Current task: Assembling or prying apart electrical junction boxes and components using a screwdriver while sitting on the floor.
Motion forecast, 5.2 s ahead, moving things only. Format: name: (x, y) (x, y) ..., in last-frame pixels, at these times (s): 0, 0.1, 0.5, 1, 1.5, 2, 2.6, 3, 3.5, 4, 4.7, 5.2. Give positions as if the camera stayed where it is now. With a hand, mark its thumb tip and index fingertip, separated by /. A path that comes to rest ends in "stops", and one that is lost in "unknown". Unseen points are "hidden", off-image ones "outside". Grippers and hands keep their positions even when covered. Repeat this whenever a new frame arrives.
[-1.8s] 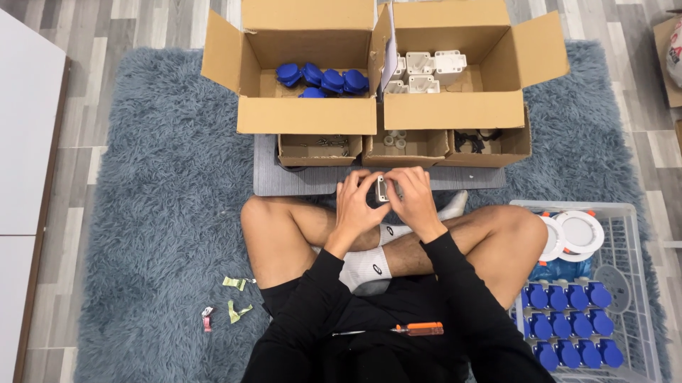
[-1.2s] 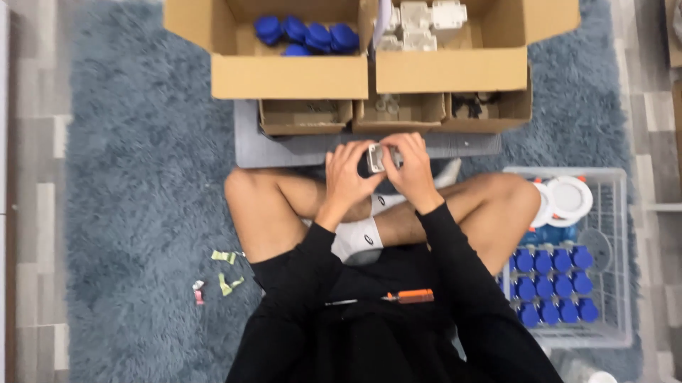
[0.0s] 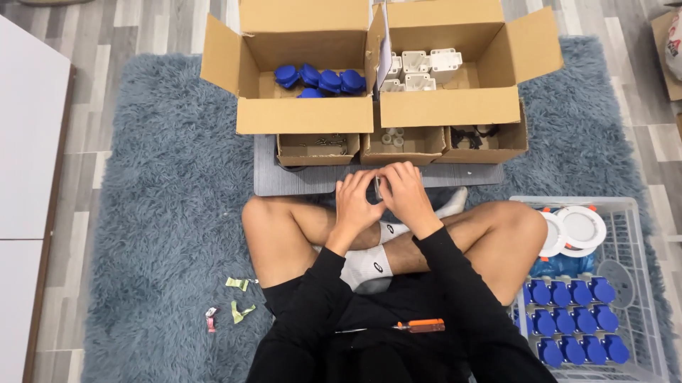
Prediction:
white plastic junction box: (378, 187) (378, 188) (380, 188) (361, 213) (370, 229) (367, 234) (369, 234) (363, 236) (364, 231) (365, 232) (362, 236) (362, 238)
left hand: (388, 198)/(381, 172) (386, 197)/(380, 172) (386, 203)/(373, 176) (354, 204)/(360, 196) (379, 254)/(375, 229) (352, 232)/(362, 214) (368, 248)/(361, 211) (355, 236)/(361, 213) (368, 248)/(360, 211) (359, 239)/(358, 208) (365, 246)/(363, 213) (348, 233)/(362, 218)
right hand: (383, 177)/(378, 175) (383, 178)/(378, 176) (403, 179)/(397, 177) (399, 181)/(394, 178) (385, 219)/(375, 201) (367, 252)/(364, 223) (374, 248)/(374, 216) (371, 252)/(370, 218) (373, 246)/(372, 216) (370, 247)/(370, 215) (366, 257)/(367, 219) (366, 256)/(362, 230)

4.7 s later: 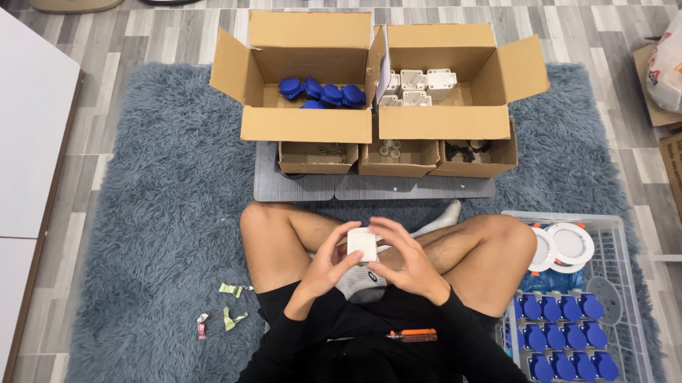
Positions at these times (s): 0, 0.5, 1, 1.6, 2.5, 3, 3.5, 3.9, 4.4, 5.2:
white plastic junction box: (361, 245) (361, 246) (368, 246) (362, 251) (371, 247) (371, 253) (375, 246) (382, 249) (378, 246) (379, 241)
left hand: (363, 255)/(362, 223) (348, 241)/(361, 229) (372, 271)/(364, 225) (361, 266)/(361, 228) (372, 266)/(369, 229) (365, 258)/(371, 233) (364, 265)/(368, 229) (376, 271)/(376, 240) (381, 265)/(375, 231) (371, 258)/(371, 220)
right hand: (365, 265)/(366, 228) (365, 264)/(362, 238) (373, 258)/(373, 228) (371, 268)/(369, 235) (375, 261)/(375, 227) (372, 273)/(374, 236) (380, 266)/(380, 230) (380, 266)/(380, 232) (382, 271)/(384, 223) (385, 260)/(386, 225)

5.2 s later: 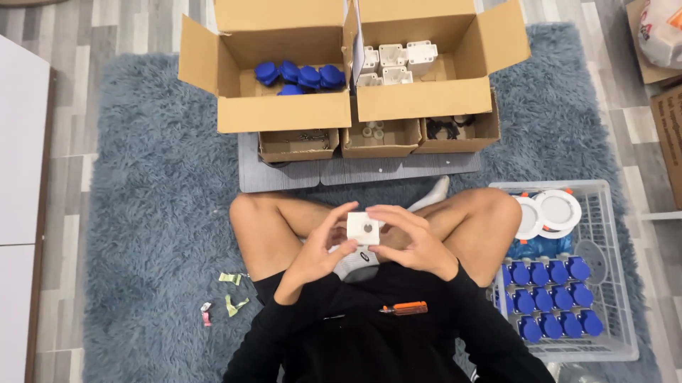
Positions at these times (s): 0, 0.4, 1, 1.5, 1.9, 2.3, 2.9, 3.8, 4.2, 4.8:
white plastic junction box: (363, 228) (366, 222) (366, 192) (438, 58) (438, 67) (426, 73) (437, 70) stops
white socket box with blue cap: (530, 329) (530, 329) (530, 329) (530, 329) (530, 329) (530, 329) (530, 329) (566, 331) (558, 336) (514, 228)
left hand: (357, 244)/(355, 205) (368, 250)/(361, 206) (357, 223)/(342, 187) (343, 221)/(343, 204) (344, 220)/(345, 205) (346, 221)/(346, 207) (366, 222)/(363, 209) (389, 223)/(371, 218) (395, 225)/(379, 218) (423, 233)/(424, 203)
right hand: (371, 246)/(369, 211) (379, 225)/(371, 197) (382, 202)/(371, 173) (447, 68)/(440, 38) (447, 79)/(434, 59) (436, 82)/(425, 60) (562, 161)/(576, 139) (529, 324)/(550, 316) (532, 332)/(557, 323) (498, 237)/(528, 212)

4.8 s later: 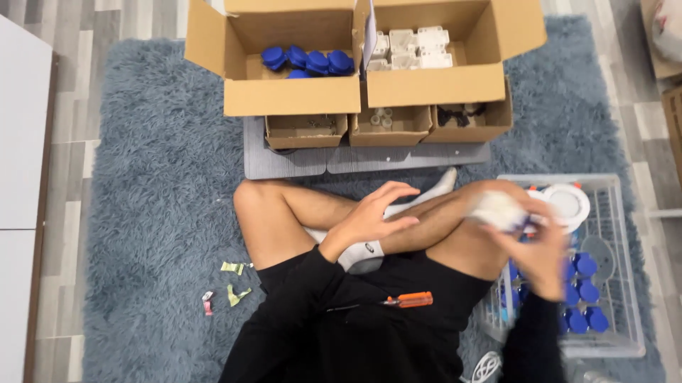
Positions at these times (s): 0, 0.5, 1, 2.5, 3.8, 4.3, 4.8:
white socket box with blue cap: (503, 214) (366, 172) (353, 160) (352, 158) (351, 158) (353, 158) (366, 163)
left hand: (414, 223)/(416, 193) (363, 190)/(354, 162) (351, 173)/(341, 150) (357, 155)/(342, 154) (360, 154)/(340, 155) (349, 158)/(346, 146) (385, 120)/(384, 117)
right hand: (488, 229)/(519, 205) (375, 187)/(380, 160) (385, 185)/(389, 158) (352, 174)/(355, 143) (351, 175)/(354, 146) (351, 175)/(354, 146) (352, 174)/(359, 149)

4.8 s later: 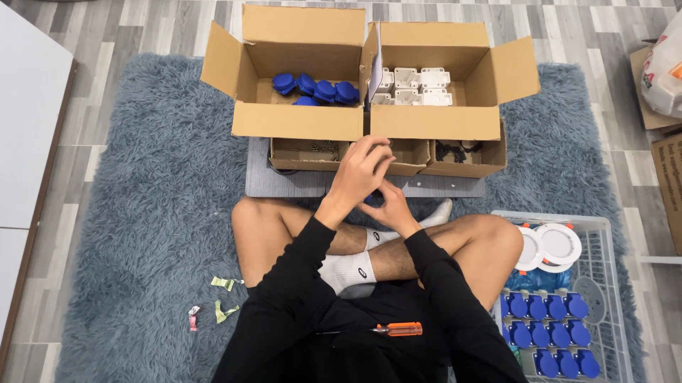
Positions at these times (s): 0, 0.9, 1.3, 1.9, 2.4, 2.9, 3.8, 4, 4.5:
white socket box with blue cap: (370, 195) (355, 188) (357, 190) (349, 191) stops
orange-handled screwdriver: (387, 330) (387, 330) (388, 328) (431, 225) (430, 220) stops
left hand: (391, 156)/(390, 154) (363, 198)/(359, 183) (365, 200)/(361, 183) (357, 205)/(354, 188) (357, 205)/(354, 188) (358, 204)/(353, 187) (351, 206)/(355, 179) stops
right hand: (356, 204)/(364, 179) (389, 319)/(389, 317) (405, 340)/(391, 329) (453, 226)/(448, 219) (453, 218)/(447, 214) (453, 214)/(444, 213) (437, 220)/(438, 211) (437, 217)/(427, 214) (444, 213)/(434, 208)

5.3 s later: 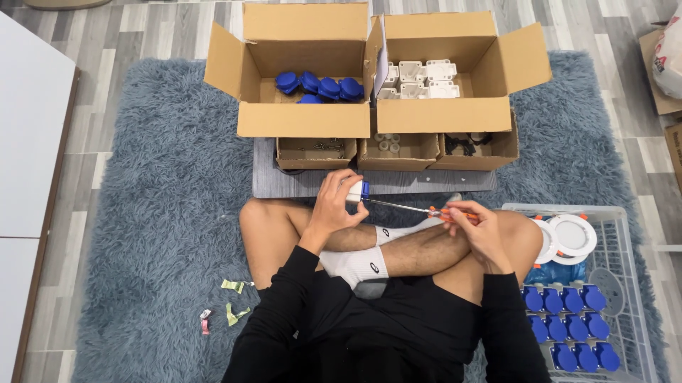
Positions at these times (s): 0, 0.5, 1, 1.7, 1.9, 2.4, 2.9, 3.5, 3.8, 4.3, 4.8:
orange-handled screwdriver: (439, 213) (441, 212) (439, 213) (441, 213) (442, 209) (442, 206) (443, 206) (443, 205) (442, 209) (448, 207) (453, 204)
left hand: (360, 203)/(362, 177) (361, 202)/(362, 176) (362, 201)/(362, 176) (363, 202)/(362, 176) (363, 201)/(362, 176) (363, 201)/(361, 176) (363, 201)/(361, 176) (362, 200)/(360, 175) (362, 200)/(361, 175) (366, 193)/(374, 181) (338, 159)/(337, 155)
right hand: (451, 209)/(448, 203) (456, 208)/(450, 201) (460, 203)/(445, 206) (456, 208)/(452, 201) (451, 214)/(455, 198) (449, 211)/(453, 195) (450, 211)/(455, 192) (451, 212)/(454, 200) (457, 203)/(448, 199) (463, 207)/(454, 202) (469, 205)/(461, 200)

